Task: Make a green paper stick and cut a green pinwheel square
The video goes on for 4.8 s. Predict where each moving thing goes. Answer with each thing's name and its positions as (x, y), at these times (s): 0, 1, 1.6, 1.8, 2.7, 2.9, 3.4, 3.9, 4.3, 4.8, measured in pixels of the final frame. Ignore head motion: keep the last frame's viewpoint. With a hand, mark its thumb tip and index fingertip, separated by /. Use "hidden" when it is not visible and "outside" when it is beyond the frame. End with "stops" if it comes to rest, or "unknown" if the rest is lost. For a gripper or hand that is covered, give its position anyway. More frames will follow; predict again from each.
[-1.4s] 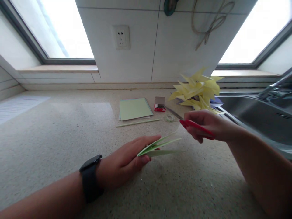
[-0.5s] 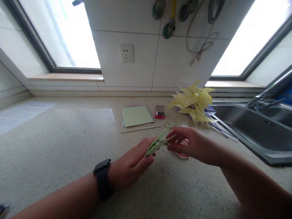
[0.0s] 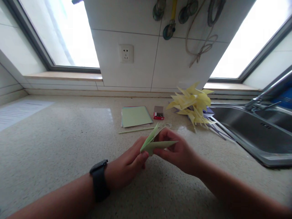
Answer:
light green creased paper square: (152, 143) (152, 139) (153, 143) (151, 144) (152, 144) (152, 144) (147, 135) (147, 131) (150, 135) (150, 143)
left hand: (149, 154)/(159, 138) (148, 143)/(150, 130) (150, 149)/(144, 146) (151, 154)/(150, 147) (148, 147)/(151, 144) (149, 146)/(152, 143) (148, 140)/(148, 139) (145, 137)/(142, 133) (146, 136)/(145, 135) (145, 140)/(149, 140)
right hand: (153, 150)/(159, 146) (149, 147)/(149, 146) (152, 147)/(155, 147) (154, 149)/(156, 147) (157, 150)/(157, 149) (156, 150)/(157, 147) (151, 146)/(165, 120) (156, 136)/(157, 135) (158, 135)/(156, 128) (160, 141)/(156, 136)

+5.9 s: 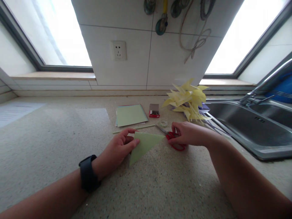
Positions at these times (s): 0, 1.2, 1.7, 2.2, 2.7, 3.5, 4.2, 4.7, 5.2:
light green creased paper square: (143, 145) (150, 160) (149, 145) (137, 143) (132, 140) stops
red-handled scissors: (170, 136) (150, 136) (162, 126) (160, 133) (154, 139) (153, 140) stops
left hand: (140, 139)/(139, 135) (145, 149)/(144, 157) (139, 137)/(140, 140) (145, 145)/(147, 146) (139, 141)/(142, 139) stops
right hand: (170, 142)/(176, 136) (143, 149)/(151, 149) (153, 131)/(158, 137) (149, 140)/(154, 145) (152, 146)/(162, 150) (152, 146)/(161, 150) (151, 147)/(161, 151) stops

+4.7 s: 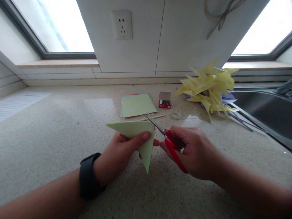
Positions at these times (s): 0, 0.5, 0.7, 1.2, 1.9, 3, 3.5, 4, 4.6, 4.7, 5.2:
light green creased paper square: (139, 132) (139, 132) (139, 132) (139, 131) (147, 133) (145, 130) (147, 127) (152, 123) (151, 123) (150, 123) (148, 129)
red-handled scissors: (167, 136) (167, 136) (166, 136) (166, 136) (175, 122) (174, 122) (167, 116) stops
left hand: (150, 134)/(152, 134) (151, 133)/(151, 133) (150, 134)/(151, 134) (150, 132)/(151, 133) (148, 131)/(152, 129) (149, 143)/(146, 115) (156, 140)/(157, 124) (149, 132)/(146, 112) (145, 128)/(141, 110) (144, 128)/(141, 110) (147, 126)/(144, 116)
right hand: (162, 143)/(176, 150) (161, 144)/(175, 151) (161, 144)/(176, 152) (161, 143)/(176, 151) (175, 128)/(181, 130) (170, 128)/(173, 127) (154, 144)/(158, 130) (164, 131)/(168, 114) (168, 122)/(169, 114) (167, 122)/(169, 113) (164, 130)/(163, 110)

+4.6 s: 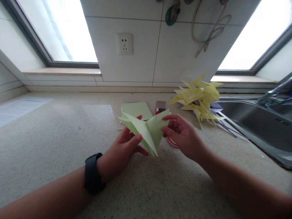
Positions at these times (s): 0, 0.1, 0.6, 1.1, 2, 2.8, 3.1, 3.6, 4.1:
light green creased paper square: (147, 129) (147, 129) (145, 134) (143, 137) (141, 141) (143, 141) (141, 139) (144, 130) (151, 131)
left hand: (142, 133)/(139, 117) (141, 133)/(139, 117) (144, 131)/(142, 122) (144, 134)/(143, 125) (147, 137)/(146, 130) (146, 138)/(146, 135) (144, 134)/(145, 132) (144, 132)/(146, 130) (142, 131)/(143, 127)
right hand: (162, 128)/(163, 121) (162, 128)/(163, 120) (159, 135)/(158, 118) (160, 134)/(157, 121) (158, 138)/(158, 136) (154, 156)/(152, 140) (156, 148)/(151, 141) (159, 142)/(165, 143) (164, 127)/(162, 126)

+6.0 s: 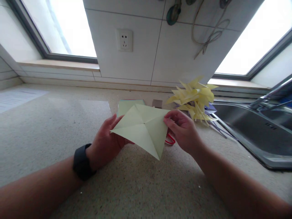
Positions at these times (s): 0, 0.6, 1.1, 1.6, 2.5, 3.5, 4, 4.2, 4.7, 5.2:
light green creased paper square: (144, 127) (149, 146) (143, 148) (151, 172) (151, 180) (149, 169) stops
red-handled scissors: (169, 139) (166, 132) (164, 127) (166, 128) (175, 142) stops
left hand: (120, 114)/(135, 116) (148, 175)/(151, 156) (145, 183)/(147, 166) outside/(152, 202) (146, 218)/(146, 215) (143, 200)/(141, 196) (144, 200)/(128, 188) (144, 195)/(136, 193) (147, 206)/(145, 208) (147, 205)/(144, 208)
right hand: (163, 119)/(167, 117) (155, 136)/(155, 133) (158, 130)/(156, 124) (163, 129)/(165, 133) outside/(162, 213) (148, 203)/(151, 194) (149, 199)/(154, 198) (150, 199)/(155, 199) (148, 204)/(154, 199) (150, 201)/(155, 201)

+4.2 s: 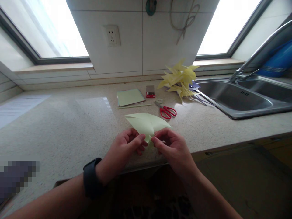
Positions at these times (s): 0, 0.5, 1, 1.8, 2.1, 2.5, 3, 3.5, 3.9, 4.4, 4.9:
left hand: (147, 135)/(143, 140) (150, 141)/(149, 146) (150, 142)/(149, 147) (151, 145)/(149, 150) stops

